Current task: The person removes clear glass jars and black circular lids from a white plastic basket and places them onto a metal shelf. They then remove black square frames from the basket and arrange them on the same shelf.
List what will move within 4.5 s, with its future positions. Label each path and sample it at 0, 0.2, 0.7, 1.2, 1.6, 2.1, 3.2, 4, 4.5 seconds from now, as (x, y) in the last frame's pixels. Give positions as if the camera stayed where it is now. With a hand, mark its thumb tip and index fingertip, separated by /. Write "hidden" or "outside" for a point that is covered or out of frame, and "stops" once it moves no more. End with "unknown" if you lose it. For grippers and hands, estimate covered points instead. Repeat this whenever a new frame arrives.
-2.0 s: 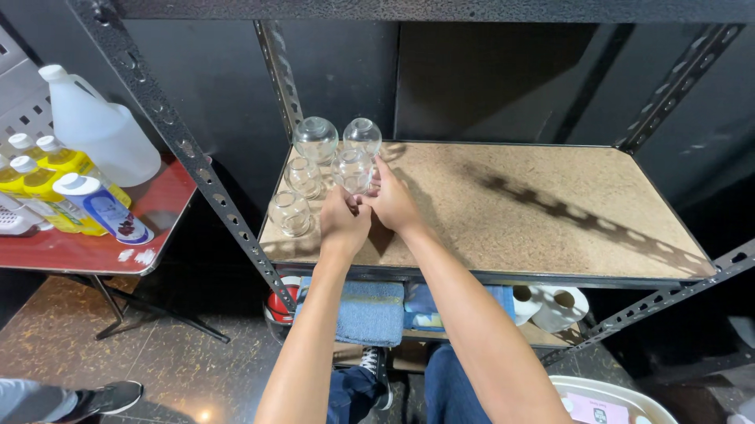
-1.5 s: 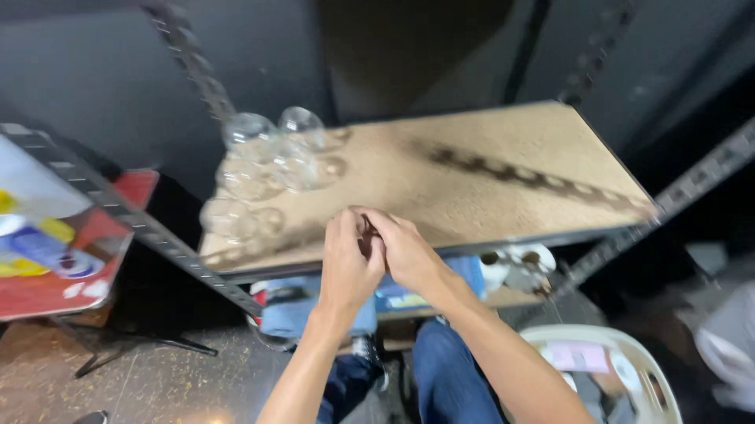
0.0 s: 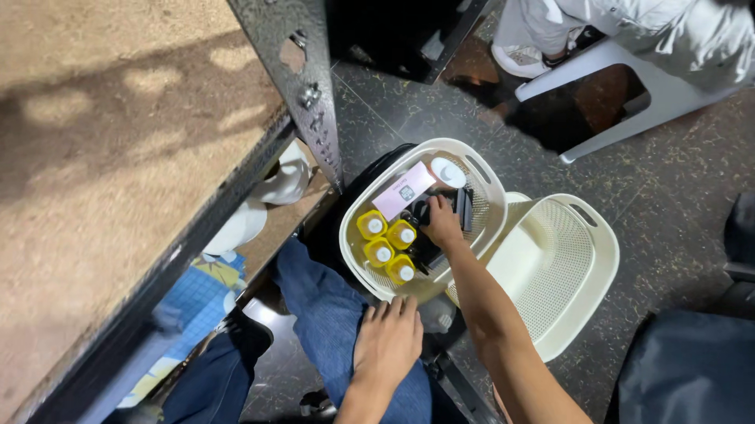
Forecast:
black round lid: (427, 212) (424, 209) (435, 209) (332, 384) outside outside outside stops
left hand: (416, 314)/(412, 307) (417, 314)/(415, 307) (412, 318)/(410, 310) (321, 412)/outside outside outside outside (425, 309)/(423, 300) (425, 300)/(431, 290)
right hand: (420, 229)/(427, 202) (417, 224)/(428, 204) (427, 227)/(441, 195) (347, 405)/(322, 341) outside outside outside (430, 228)/(433, 219) (413, 227)/(436, 196)

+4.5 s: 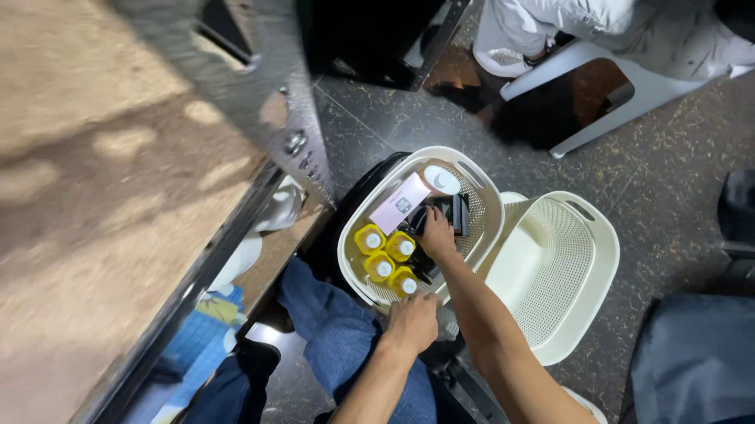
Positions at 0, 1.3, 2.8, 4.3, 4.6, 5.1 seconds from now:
black round lid: (420, 219) (429, 282) outside outside stops
left hand: (427, 313)/(433, 302) (415, 362)/(402, 333) unknown
right hand: (409, 238)/(429, 205) (419, 311)/(432, 256) unknown

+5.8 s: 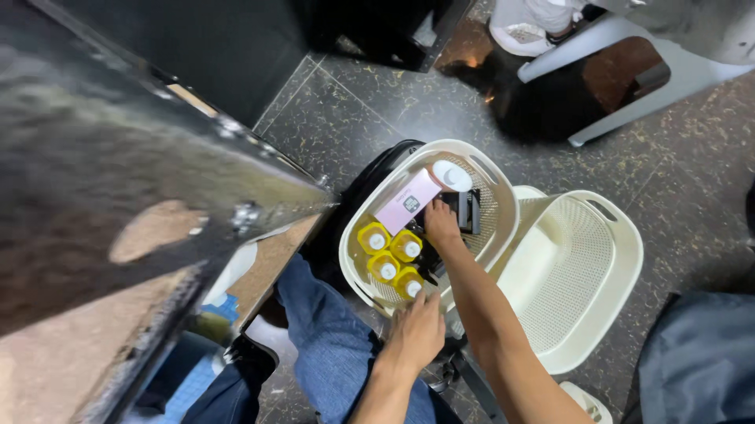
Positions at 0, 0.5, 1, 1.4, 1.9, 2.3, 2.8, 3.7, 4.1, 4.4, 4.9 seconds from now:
black round lid: hidden (428, 216) (464, 239) outside outside hidden hidden hidden hidden hidden hidden
left hand: (442, 314)/(439, 298) (439, 318)/(438, 307) (428, 346)/(432, 338) outside outside unknown
right hand: (423, 230)/(429, 198) (421, 231)/(436, 200) (450, 269)/(463, 227) outside unknown

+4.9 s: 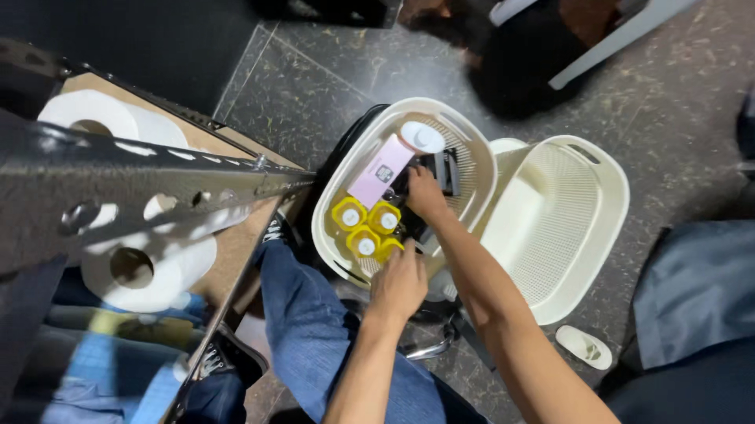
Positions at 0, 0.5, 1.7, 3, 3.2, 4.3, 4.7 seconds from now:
left hand: (420, 264)/(414, 243) (425, 275)/(421, 262) outside unknown
right hand: (408, 194)/(409, 169) (403, 192)/(411, 175) (373, 409)/(348, 355) unknown

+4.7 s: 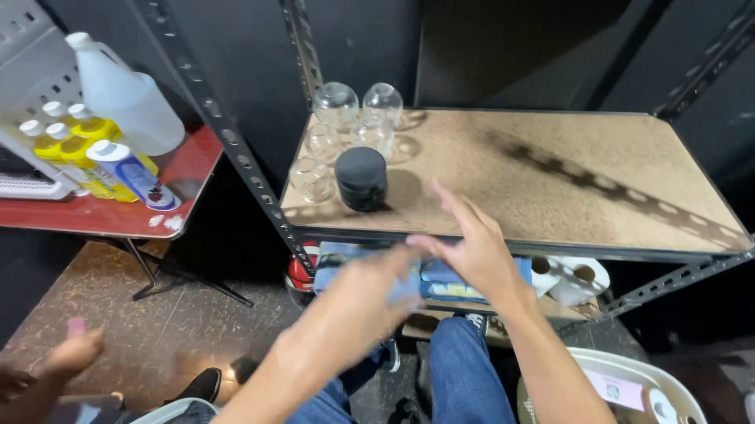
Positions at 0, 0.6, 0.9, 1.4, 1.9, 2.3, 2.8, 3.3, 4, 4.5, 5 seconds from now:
black round lid: hidden hidden hidden hidden hidden hidden outside (537, 398) (362, 153) stops
left hand: (412, 301)/(430, 251) outside outside outside outside outside outside (541, 394)/(525, 398) (314, 176)/(325, 140) (352, 150)/(342, 138) (358, 158)/(342, 139)
right hand: (413, 249)/(433, 181) outside/(544, 413) outside outside outside outside outside outside/(552, 371) (353, 186)/(373, 127) (342, 189)/(360, 121) (349, 187)/(369, 124)

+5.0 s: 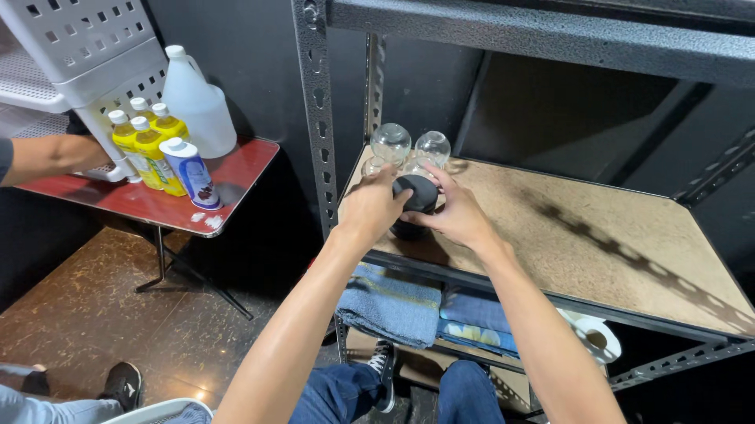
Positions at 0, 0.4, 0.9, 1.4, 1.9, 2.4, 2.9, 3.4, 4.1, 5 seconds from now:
black round lid: hidden hidden hidden hidden hidden hidden hidden outside (464, 363) (415, 186)
left hand: (408, 195)/(395, 175) (419, 190)/(421, 160) outside outside outside outside outside outside (447, 350)/(449, 351) (405, 185)/(394, 169)
right hand: (401, 219)/(425, 167) (429, 240)/(463, 177) (527, 416)/(518, 400) outside outside outside outside outside (453, 395)/(471, 331) (403, 213)/(423, 168)

